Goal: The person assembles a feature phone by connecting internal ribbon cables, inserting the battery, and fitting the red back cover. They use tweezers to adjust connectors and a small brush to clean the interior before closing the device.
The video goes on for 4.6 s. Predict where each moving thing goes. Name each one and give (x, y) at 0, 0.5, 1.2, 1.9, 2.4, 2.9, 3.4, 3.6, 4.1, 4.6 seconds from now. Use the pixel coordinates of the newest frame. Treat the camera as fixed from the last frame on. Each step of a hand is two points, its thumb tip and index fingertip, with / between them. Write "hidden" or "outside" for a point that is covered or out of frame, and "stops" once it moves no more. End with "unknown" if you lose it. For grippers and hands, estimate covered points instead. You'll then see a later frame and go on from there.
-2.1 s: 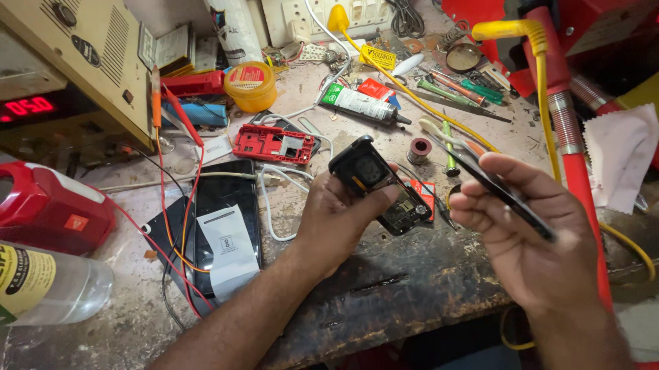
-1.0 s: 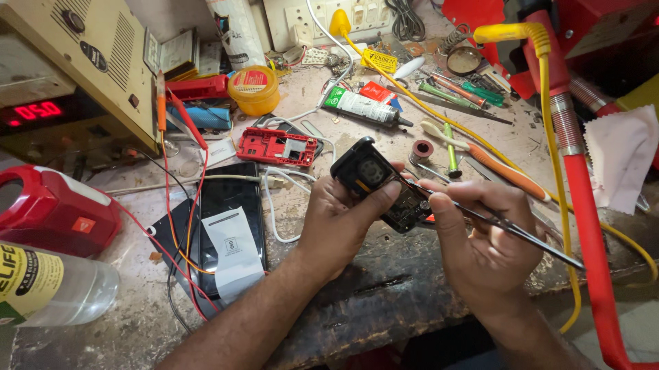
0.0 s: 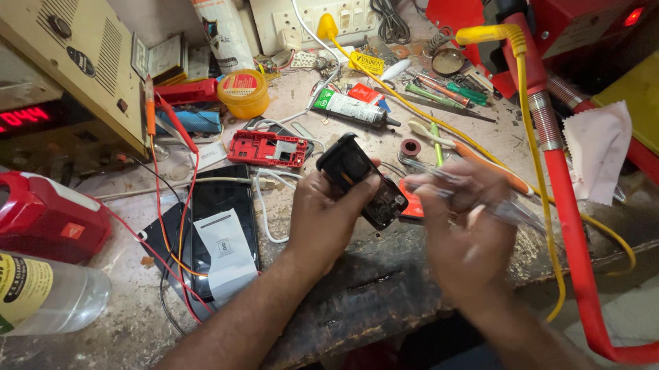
black feature phone body: (362, 182) (385, 189) (397, 176) (400, 179) (338, 149) (368, 174) (381, 194) (374, 194) (368, 200) (372, 190)
metal tweezers: (476, 197) (406, 136) hidden hidden (394, 164) (428, 156) (478, 144) (450, 162) (438, 178) (460, 120)
left hand: (374, 179)/(377, 165) (391, 194)/(391, 160) (391, 201)/(383, 153) (386, 201)/(387, 159) (331, 153)/(329, 126) (366, 182)/(364, 162) (378, 195)/(386, 182) (375, 197)/(384, 186) (375, 196)/(385, 186) (369, 190)/(374, 182)
right hand: (414, 188)/(444, 164) (413, 167)/(412, 134) (401, 174)/(390, 163) (399, 185)/(398, 167) (436, 157)/(439, 148) (408, 169)/(416, 163) (420, 164)/(436, 143) (402, 181)/(415, 156) (389, 191)/(398, 172) (434, 148)/(455, 108)

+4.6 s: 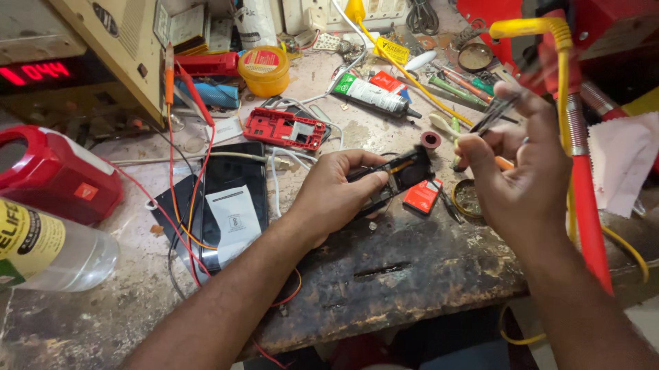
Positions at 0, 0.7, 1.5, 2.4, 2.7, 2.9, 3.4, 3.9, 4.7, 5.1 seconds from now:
black feature phone body: (389, 179) (389, 169) (399, 186) stops
metal tweezers: (494, 111) (451, 165) hidden hidden hidden hidden hidden hidden hidden hidden
left hand: (386, 178)/(392, 171) (385, 175)/(388, 148) (404, 193)/(407, 155) stops
right hand: (462, 139)/(489, 99) (396, 226)/(407, 208) (447, 165)/(452, 149) (450, 172)/(454, 154) (455, 164)/(451, 149) (460, 163)/(450, 149) (461, 159)/(453, 154) (458, 166)/(451, 150) (450, 163)/(447, 158) (453, 154)/(453, 151)

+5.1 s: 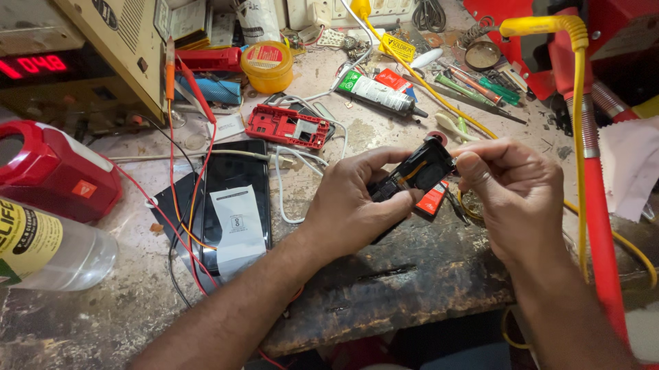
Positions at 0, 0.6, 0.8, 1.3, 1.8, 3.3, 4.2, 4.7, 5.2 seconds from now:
left hand: (414, 198)/(411, 159) (412, 194)/(409, 153) (417, 195)/(415, 155) (419, 193)/(413, 152) (422, 195)/(421, 157) (418, 189)/(418, 152) stops
right hand: (463, 156)/(462, 153) (463, 151)/(465, 150) (459, 152)/(459, 152) (471, 145)/(453, 141) (455, 148)/(449, 146) (465, 151)/(446, 139) (453, 156)/(457, 140) (455, 159)/(456, 149) (466, 160)/(454, 138)

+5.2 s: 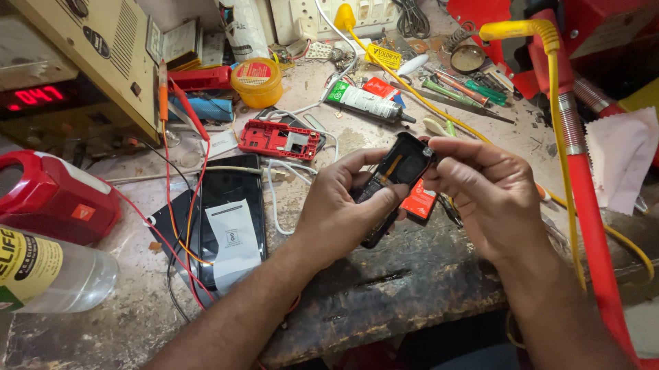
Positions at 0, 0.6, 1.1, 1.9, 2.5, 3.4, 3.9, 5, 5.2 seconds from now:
left hand: (401, 192)/(399, 156) (401, 198)/(402, 161) (402, 200)/(402, 162) (397, 197)/(396, 166) (397, 197)/(394, 174) (404, 195)/(385, 182) (403, 193)/(381, 181) (403, 192)/(372, 178) (406, 194)/(371, 179)
right hand: (449, 165)/(437, 144) (435, 171)/(435, 147) (431, 176)/(431, 148) (418, 188)/(422, 144) (424, 182)/(427, 153) (421, 184)/(423, 161) (422, 184)/(422, 162) stops

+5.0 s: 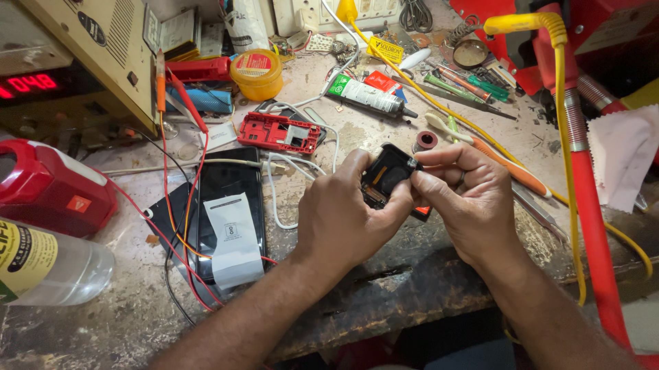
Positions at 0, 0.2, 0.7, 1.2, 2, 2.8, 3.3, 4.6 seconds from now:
black feature phone body: (386, 180) (386, 180) (393, 179) (389, 178) (384, 180) (379, 197) (380, 197) (381, 182)
left hand: (407, 186)/(374, 172) (409, 189)/(373, 173) (411, 191)/(378, 176) (409, 191)/(373, 176) (404, 195)/(370, 178) (388, 210)/(370, 191) (389, 211)/(371, 187) (396, 191)/(372, 177)
right hand: (421, 176)/(420, 160) (422, 177)/(422, 160) (424, 180)/(427, 166) (423, 178)/(425, 162) (423, 188)/(422, 163) (400, 207)/(406, 195) (399, 205)/(407, 192) (419, 173)/(408, 161)

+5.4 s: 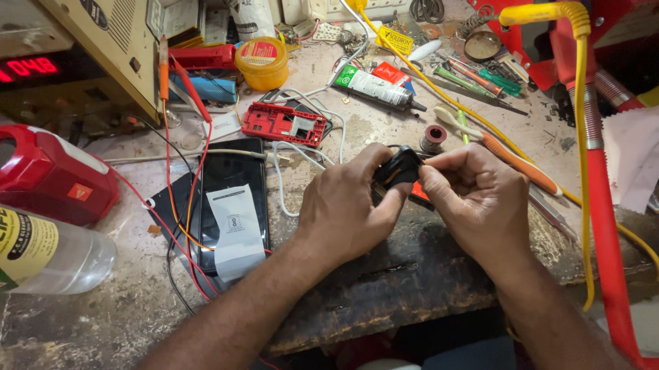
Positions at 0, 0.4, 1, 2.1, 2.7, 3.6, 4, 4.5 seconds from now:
right hand: (427, 170)/(428, 164) (440, 161)/(424, 152) (432, 166)/(424, 156) (422, 171)/(423, 151) (425, 169)/(426, 159) (425, 167)/(430, 156) (433, 165)/(425, 148) (440, 158)/(428, 153)

